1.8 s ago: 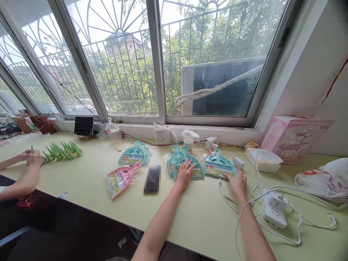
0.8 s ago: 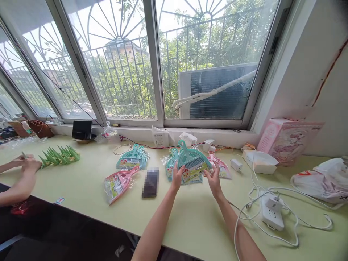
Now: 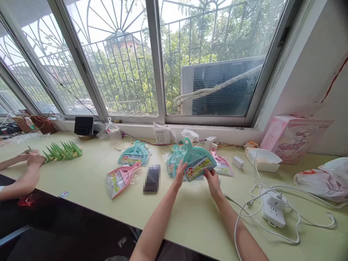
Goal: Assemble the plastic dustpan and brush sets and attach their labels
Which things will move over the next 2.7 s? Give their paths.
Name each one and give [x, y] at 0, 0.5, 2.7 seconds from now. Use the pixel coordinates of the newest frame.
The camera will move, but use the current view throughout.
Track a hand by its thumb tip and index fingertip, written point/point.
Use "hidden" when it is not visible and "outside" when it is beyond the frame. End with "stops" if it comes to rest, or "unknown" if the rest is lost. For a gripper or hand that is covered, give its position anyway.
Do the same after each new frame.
teal plastic dustpan: [197, 159] [192, 162] [199, 168]
teal hand brush: [197, 159] [191, 162] [200, 169]
yellow paper label: [199, 168] [195, 170] [211, 222]
clear plastic bag: [197, 162] [193, 165] [125, 180]
right hand: [204, 168]/[204, 168] [200, 169]/[202, 169] [198, 173]/[205, 160]

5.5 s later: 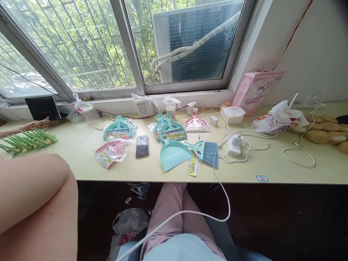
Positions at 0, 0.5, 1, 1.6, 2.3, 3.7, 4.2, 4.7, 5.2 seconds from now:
teal plastic dustpan: [175, 154] [175, 154] [175, 154] [175, 154] [175, 154] [181, 134] [181, 135] [193, 129] [197, 133]
teal hand brush: [203, 151] [203, 151] [203, 151] [203, 149] [206, 157] [182, 136] [182, 137] [193, 131] [197, 134]

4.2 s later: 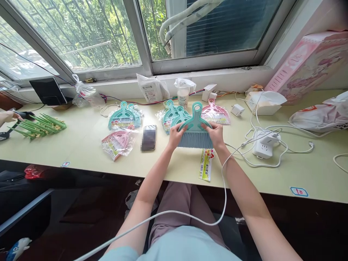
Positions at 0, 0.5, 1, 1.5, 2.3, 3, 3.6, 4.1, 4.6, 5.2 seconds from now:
teal plastic dustpan: [195, 129] [211, 121] [214, 125] [215, 133] [226, 127] stops
teal hand brush: [196, 131] [210, 123] [214, 125] [213, 134] [226, 127] stops
packaged teal dustpan and brush set: [181, 120] [181, 120] [181, 120] [181, 126] [182, 128] [185, 129] [189, 130] [193, 126] [192, 121] [183, 119]
left hand: [189, 125]/[188, 129] [185, 148]/[183, 125] [177, 139]/[179, 140] [171, 137]/[170, 137] [171, 137]/[171, 131] [155, 135]/[146, 129] [153, 132]/[144, 129] [191, 138]/[179, 122] [181, 125]/[178, 124] [178, 125]/[178, 123]
right hand: [201, 124]/[201, 123] [220, 116]/[217, 116] [223, 118]/[222, 119] [203, 128]/[201, 121] [196, 133]/[198, 123] [197, 133]/[199, 127] [196, 132]/[199, 127] [200, 128]/[202, 122] [201, 126]/[201, 124] [197, 126]/[197, 119]

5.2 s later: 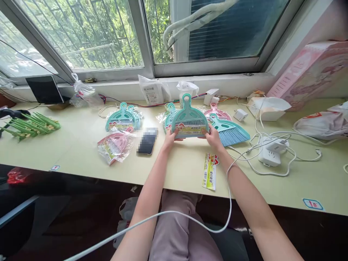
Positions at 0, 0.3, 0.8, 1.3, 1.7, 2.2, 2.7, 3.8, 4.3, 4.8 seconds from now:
teal plastic dustpan: [228, 131] [228, 131] [228, 131] [222, 132] [224, 133] [207, 134] [187, 127] [195, 140] [190, 130] [191, 131]
teal hand brush: [228, 132] [228, 132] [228, 132] [221, 134] [224, 134] [207, 136] [187, 129] [194, 143] [189, 132] [191, 132]
yellow paper label: [210, 171] [210, 171] [210, 171] [210, 171] [210, 171] [210, 171] [209, 176] [193, 148] [188, 138] [193, 138]
packaged teal dustpan and brush set: [189, 122] [192, 120] [192, 125] [178, 134] stops
left hand: [181, 128]/[181, 127] [180, 127]/[180, 126] [180, 127]/[180, 126] [171, 131]/[161, 125] [176, 131]/[175, 124] [192, 136]/[197, 132] [182, 133]/[178, 124] [191, 142]/[192, 132] [185, 137]/[182, 125] [188, 135]/[183, 125]
right hand: [200, 130]/[200, 123] [203, 127]/[200, 123] [206, 127]/[203, 124] [233, 128]/[234, 126] [237, 125]/[237, 127] [221, 122]/[221, 124] [209, 167]/[211, 160] [194, 147]/[195, 142] [199, 132]/[211, 119] [203, 135]/[204, 131]

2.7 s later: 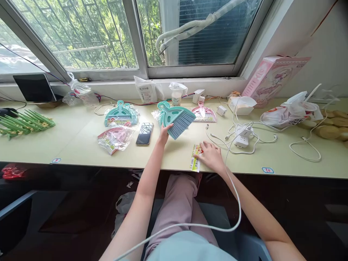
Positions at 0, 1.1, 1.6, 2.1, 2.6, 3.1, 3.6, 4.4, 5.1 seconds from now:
teal plastic dustpan: [178, 119] [185, 130] [181, 121] [182, 122] [182, 120] [189, 115] [190, 116] [185, 119] [179, 127]
teal hand brush: [178, 120] [184, 132] [180, 123] [182, 123] [182, 121] [189, 116] [190, 117] [185, 120] [179, 127]
yellow paper label: [196, 157] [184, 136] [179, 127] [183, 128] [185, 127] [192, 122] [192, 122] [189, 126] [183, 133]
clear plastic bag: [116, 138] [116, 138] [116, 138] [116, 138] [116, 138] [116, 138] [114, 137] [123, 121] [168, 115]
left hand: [174, 123]/[170, 117] [181, 130]/[182, 123] [177, 126]/[174, 118] [179, 125]/[175, 118] [179, 127]/[173, 116] [152, 119]/[145, 112] [125, 132]/[125, 136] [136, 123]/[136, 123] [172, 118]/[173, 119]
right hand: [197, 150]/[198, 145] [184, 135]/[185, 131] [188, 122]/[197, 112] [191, 125]/[192, 123] [190, 125]/[190, 123] [195, 123]/[196, 120] [195, 124]/[197, 120] [193, 126]/[192, 122] [187, 130]/[185, 127]

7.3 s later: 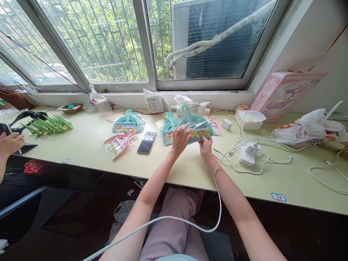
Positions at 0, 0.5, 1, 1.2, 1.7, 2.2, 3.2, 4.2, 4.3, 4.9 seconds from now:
teal plastic dustpan: [196, 126] [197, 125] [195, 126] [197, 125] [195, 126] [196, 126] [193, 127] [194, 127] [194, 127] [188, 126]
teal hand brush: [196, 127] [197, 126] [195, 126] [197, 126] [195, 127] [196, 127] [193, 128] [194, 128] [194, 127] [188, 127]
yellow paper label: [198, 134] [198, 133] [196, 133] [199, 133] [196, 133] [197, 134] [196, 134] [196, 134] [196, 134] [190, 132]
clear plastic bag: [194, 111] [196, 113] [194, 115] [197, 116] [195, 118] [196, 121] [193, 127] [194, 128] [194, 128] [189, 128]
left hand: [191, 135]/[192, 130] [184, 135]/[180, 125] [185, 127]/[184, 123] [192, 134]/[190, 130] [189, 134]/[189, 128] [189, 136]/[188, 128] [189, 136]/[186, 130] [190, 138]/[187, 132] [190, 138]/[187, 132] [185, 135]/[181, 130]
right hand: [201, 132]/[202, 131] [202, 132]/[203, 130] [202, 132]/[202, 131] [204, 132]/[204, 130] [201, 132]/[202, 130] [208, 129]/[203, 130] [196, 136]/[199, 132] [197, 135]/[200, 132] [197, 135]/[200, 132] [193, 135]/[193, 134]

